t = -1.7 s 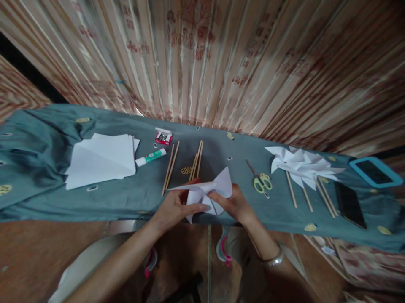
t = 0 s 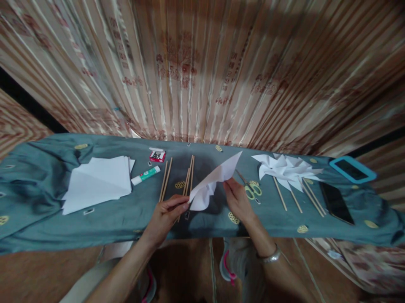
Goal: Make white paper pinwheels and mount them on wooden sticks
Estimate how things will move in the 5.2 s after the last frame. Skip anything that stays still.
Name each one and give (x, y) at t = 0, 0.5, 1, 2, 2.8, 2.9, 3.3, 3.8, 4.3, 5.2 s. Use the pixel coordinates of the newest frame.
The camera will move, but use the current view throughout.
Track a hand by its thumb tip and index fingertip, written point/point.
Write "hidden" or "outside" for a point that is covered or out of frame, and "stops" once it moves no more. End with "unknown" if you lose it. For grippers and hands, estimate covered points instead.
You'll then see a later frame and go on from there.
white paper pinwheel on a wooden stick: (210, 183) (209, 182) (193, 160) (206, 168) (215, 173) (217, 176) (216, 177) (209, 170) (218, 184) (209, 170)
left hand: (191, 205)/(193, 199) (193, 201)/(193, 194) (191, 196)/(188, 188) (191, 205)/(191, 202) (194, 209)/(194, 207) (195, 211)/(195, 209) (198, 211)/(198, 210) (193, 207)/(193, 204) (194, 212)/(195, 210) (192, 209)/(194, 206)
right hand: (223, 182)/(214, 171) (208, 194)/(196, 192) (183, 222)/(181, 221) (234, 180)/(226, 163) (249, 178)/(239, 152) (249, 175)/(239, 150) (236, 181)/(223, 168) (211, 210)/(194, 203) (248, 183)/(240, 158) unknown

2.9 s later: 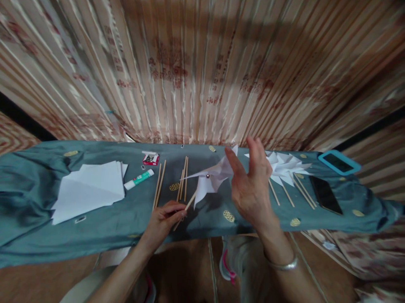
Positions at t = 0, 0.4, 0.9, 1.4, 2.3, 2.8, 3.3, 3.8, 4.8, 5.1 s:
white paper pinwheel on a wooden stick: (209, 176) (209, 178) (202, 171) (210, 184) (202, 171) (214, 181) (216, 182) (210, 179) (220, 191) (220, 191)
left hand: (189, 212)/(189, 210) (191, 212)/(192, 211) (187, 208)/(188, 205) (188, 214)/(190, 212) (186, 210)/(188, 207) (189, 214)/(191, 212) (191, 216)/(193, 215) (190, 213)/(192, 211) (194, 217)/(194, 218) (194, 218)/(195, 217)
right hand: (239, 174)/(227, 150) (228, 180)/(216, 168) (204, 210)/(188, 205) (239, 181)/(229, 158) unknown

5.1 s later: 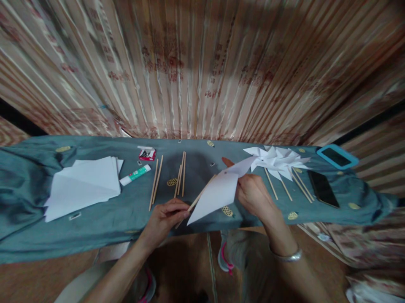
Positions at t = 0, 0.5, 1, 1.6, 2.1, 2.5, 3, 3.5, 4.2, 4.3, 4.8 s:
white paper pinwheel on a wooden stick: (218, 185) (210, 168) (211, 174) (211, 176) (201, 164) (181, 147) (195, 145) (252, 138) (260, 157) stops
left hand: (191, 213)/(192, 212) (187, 209)/(188, 206) (188, 210)/(190, 209) (190, 211)/(191, 210) (188, 204)/(189, 202) (191, 191)/(189, 187) (203, 190)/(201, 184) (201, 195)/(199, 189) (200, 195)/(199, 190) (200, 196)/(199, 190) (193, 197)/(192, 191)
right hand: (232, 179)/(222, 165) (210, 197)/(204, 190) (241, 185)/(232, 158) (231, 181)/(226, 188) (203, 211)/(192, 204) (188, 212)/(189, 214) (201, 201)/(200, 205) (248, 185)/(248, 189) (260, 190)/(266, 197) (260, 190)/(267, 196) (264, 188)/(265, 194)

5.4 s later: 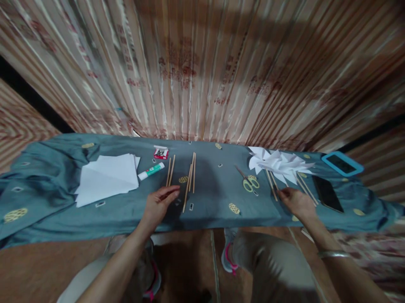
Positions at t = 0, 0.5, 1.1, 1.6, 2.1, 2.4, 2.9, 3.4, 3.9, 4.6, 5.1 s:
square white paper sheet: (110, 177) (110, 177) (110, 177) (110, 177) (110, 177) (110, 177) (108, 178) (107, 177) (107, 171) (208, 191) (221, 196)
left hand: (181, 192)/(180, 188) (175, 196)/(178, 194) (159, 189)/(163, 186) (145, 182)/(147, 171) (135, 188)/(132, 175) (134, 187)/(131, 177) (125, 190)/(127, 185) (113, 183)/(117, 183) (107, 179)/(109, 179) (199, 207)/(207, 210) (207, 206)/(212, 202)
right hand: (277, 191)/(279, 195) (212, 177)/(211, 180) (181, 178)/(177, 177) (176, 180)/(171, 178) (178, 181)/(173, 179) (178, 180)/(174, 179) (179, 181)/(175, 180) (179, 181)/(175, 180) (178, 181)/(174, 179) (227, 170)/(221, 173) (232, 184)/(228, 178)

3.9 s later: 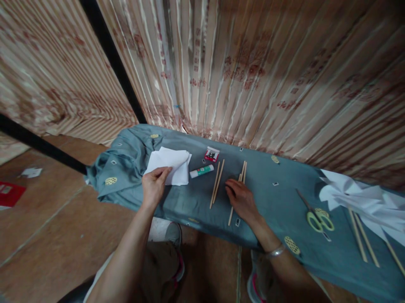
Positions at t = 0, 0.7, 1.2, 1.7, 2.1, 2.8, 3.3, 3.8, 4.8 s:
square white paper sheet: (168, 161) (265, 211) (277, 221) (283, 217) (281, 218) (287, 218) (274, 219) (279, 211) (272, 207)
bunch of three wooden sticks: (242, 174) (242, 174) (242, 174) (242, 174) (242, 174) (242, 174) (234, 175) stops
left hand: (170, 169)/(170, 169) (252, 226)/(261, 233) (256, 225)/(262, 222) (260, 225)/(266, 224) (259, 224)/(264, 222) (271, 235)/(269, 221) (240, 212)/(251, 206) (253, 212)/(259, 204) (272, 244)/(278, 219)
right hand: (228, 186)/(223, 183) (294, 193)/(280, 192) (294, 211)/(287, 200) (282, 268)/(277, 228) (302, 248)/(285, 236) (293, 241)/(280, 232) (284, 244)/(271, 233) (294, 226)/(282, 222) (286, 210)/(285, 203)

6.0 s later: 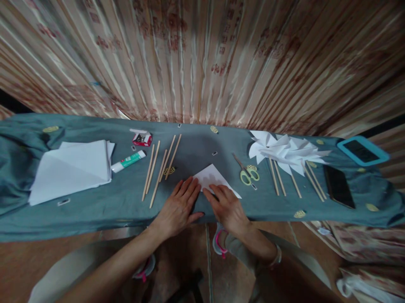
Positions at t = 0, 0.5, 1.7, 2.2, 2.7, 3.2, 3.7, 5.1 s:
square white paper sheet: (211, 181) (210, 182) (212, 182) (212, 182) (210, 194) (213, 187) (194, 195) (193, 194)
left hand: (203, 215)/(202, 187) (198, 216)/(194, 187) (200, 215)/(201, 191) (198, 211)/(198, 188) (192, 196)/(193, 172) (200, 196)/(198, 168) (174, 205)/(183, 205) (187, 219)/(191, 209)
right hand: (213, 200)/(203, 190) (230, 205)/(221, 196) (238, 196)/(233, 190) (236, 196)/(234, 185) (225, 202)/(224, 187) (219, 208)/(208, 198) (208, 232)/(200, 205) (205, 195)/(200, 196)

